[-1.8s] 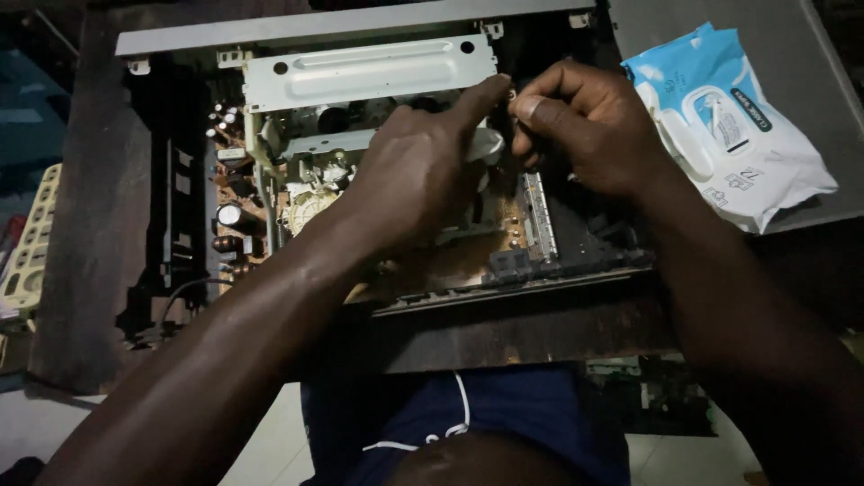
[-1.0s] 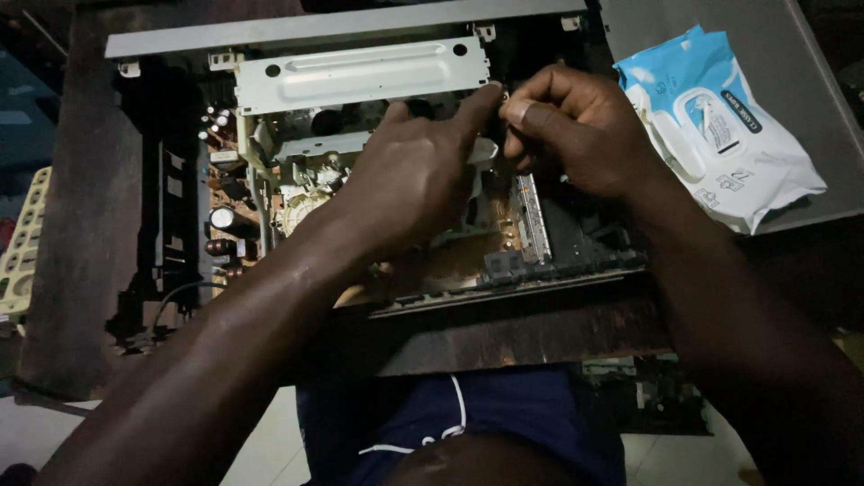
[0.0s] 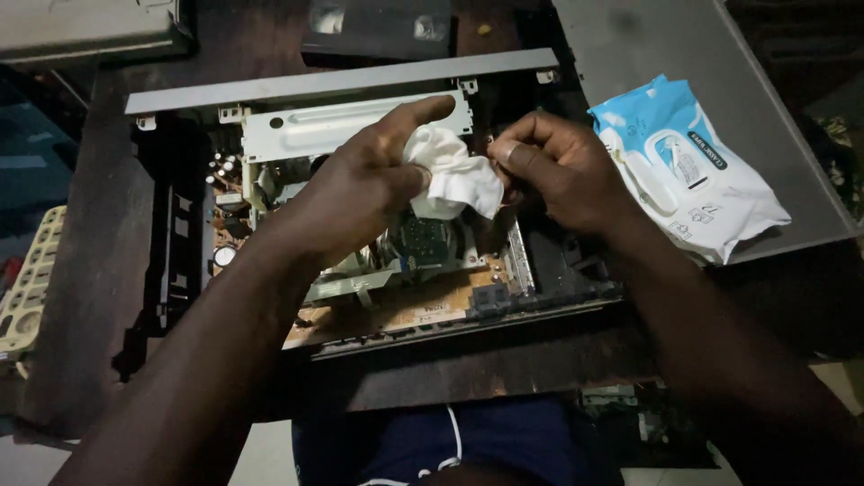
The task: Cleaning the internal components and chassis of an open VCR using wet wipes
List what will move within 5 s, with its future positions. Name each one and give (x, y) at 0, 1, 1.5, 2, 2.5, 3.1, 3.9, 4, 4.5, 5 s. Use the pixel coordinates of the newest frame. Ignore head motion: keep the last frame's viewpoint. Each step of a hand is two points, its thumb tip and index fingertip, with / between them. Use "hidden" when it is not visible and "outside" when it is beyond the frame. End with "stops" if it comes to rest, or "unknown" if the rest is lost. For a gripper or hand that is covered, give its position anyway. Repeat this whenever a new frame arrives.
white wet wipe: (452, 175) (482, 159) (519, 159) (499, 162) (459, 208) (457, 219) (448, 223) (445, 218) (452, 216) (441, 210)
left hand: (425, 180)/(452, 101) (432, 163)/(432, 78) (392, 130)/(387, 57) (388, 124)/(378, 51) (382, 134)/(376, 51) (380, 134)/(388, 68) (354, 119)/(353, 33) (349, 111)/(339, 23) (345, 109)/(334, 19) (353, 110)/(349, 30)
right hand: (499, 150)/(496, 158) (514, 154)/(517, 149) (535, 137)/(514, 110) (510, 171)/(500, 123) (463, 222)/(443, 201) (448, 236)/(434, 180) (456, 244)/(431, 192) (452, 240)/(430, 179) (453, 236)/(429, 181) (449, 246)/(424, 166)

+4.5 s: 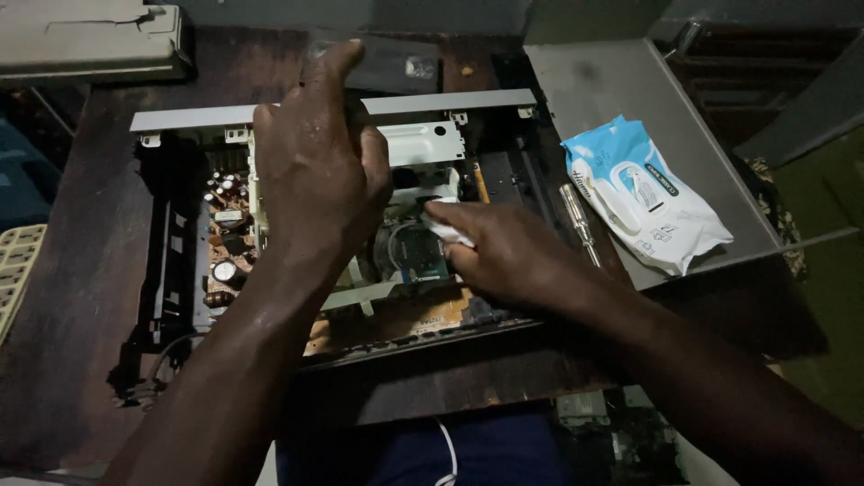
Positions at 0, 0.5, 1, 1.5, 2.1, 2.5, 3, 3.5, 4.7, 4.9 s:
left hand: (360, 133)/(359, 56) (368, 135)/(371, 65) (392, 215)/(414, 170) (393, 211)/(414, 173) (382, 236)/(433, 172) (392, 220)/(423, 173) (385, 215)/(412, 170) (382, 220)/(408, 176) (384, 220)/(409, 185) (388, 228)/(413, 184)
right hand: (450, 251)/(426, 202) (449, 259)/(423, 187) (456, 239)/(431, 175) (454, 237)/(435, 178) (457, 231)/(431, 177) (455, 229)/(439, 176) (459, 232)/(430, 198) (451, 225)/(427, 202) (441, 222)/(426, 205) (449, 219)/(432, 209)

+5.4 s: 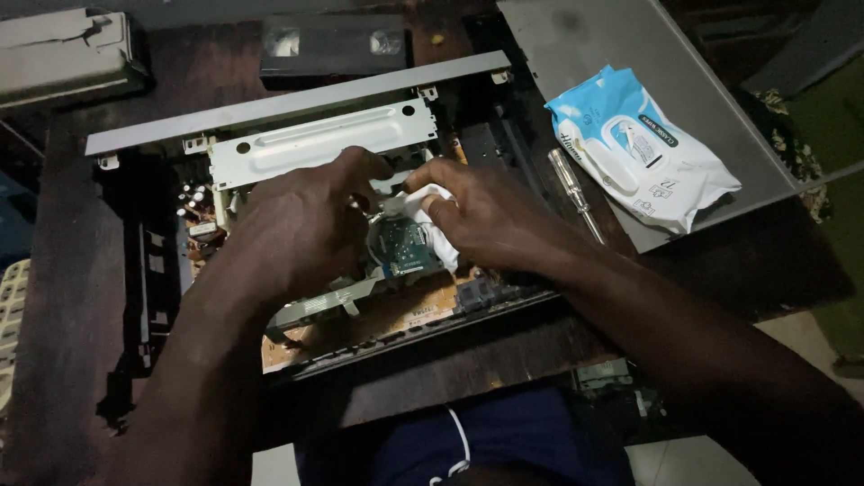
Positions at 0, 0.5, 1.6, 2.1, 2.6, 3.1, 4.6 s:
white wet wipe: (431, 213) (428, 216) (433, 226) (434, 224) (438, 189) (448, 188) (374, 335)
left hand: (360, 219)/(377, 172) (356, 219)/(380, 172) (365, 214)/(383, 190) (364, 208)/(384, 190) (359, 221)/(384, 177) (401, 180)/(415, 130) (146, 304)/(285, 141)
right hand: (427, 201)/(408, 194) (428, 203)/(401, 179) (423, 217)/(406, 212) (428, 217)/(403, 209) (449, 172)/(431, 165) (473, 168)/(438, 148) (374, 325)/(381, 294)

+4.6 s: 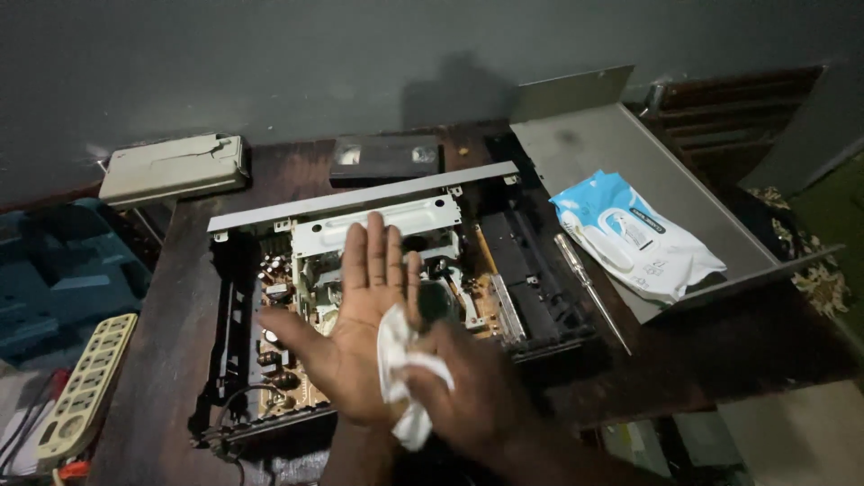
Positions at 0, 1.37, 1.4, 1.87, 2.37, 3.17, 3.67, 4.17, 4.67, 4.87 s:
white wet wipe: (405, 371) (461, 274) (459, 273) (452, 296) (439, 259) (514, 257) (474, 288) (549, 321) (553, 289) (542, 277)
left hand: (262, 323)/(360, 222) (428, 291)/(440, 252) (443, 295)/(440, 256) (474, 291)/(467, 296) (464, 283)/(462, 244) (508, 450)/(539, 278) (474, 308)/(511, 207) (528, 282)/(507, 200) (526, 316)/(504, 255) (535, 318)/(512, 274)
right hand: (406, 362)/(412, 338) (503, 226)/(456, 241) (503, 227)/(450, 250) (570, 260)/(432, 213) (528, 314)/(541, 302) (561, 243)/(512, 199) (553, 299)/(484, 267) (559, 319)/(539, 247) (561, 314)/(543, 269) (564, 285)/(545, 245)

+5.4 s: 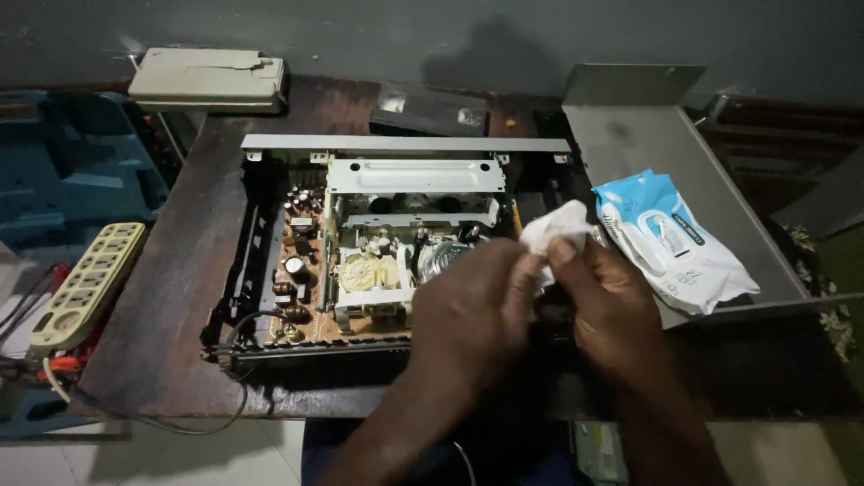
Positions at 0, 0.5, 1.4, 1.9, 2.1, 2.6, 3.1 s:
white wet wipe: (553, 236) (485, 296) (513, 262) (557, 263) (550, 252) (530, 150) (470, 94)
left hand: (535, 266)/(524, 272) (359, 248)/(471, 194) (515, 301)/(530, 239) (522, 307)/(521, 269) (482, 289)/(501, 265) (398, 98)/(402, 89) (378, 105)/(374, 97)
right hand: (557, 251)/(538, 257) (488, 320)/(478, 296) (496, 293)/(499, 248) (558, 279)/(550, 245) (545, 271)/(548, 231) (539, 155)/(538, 141) (482, 84)/(485, 77)

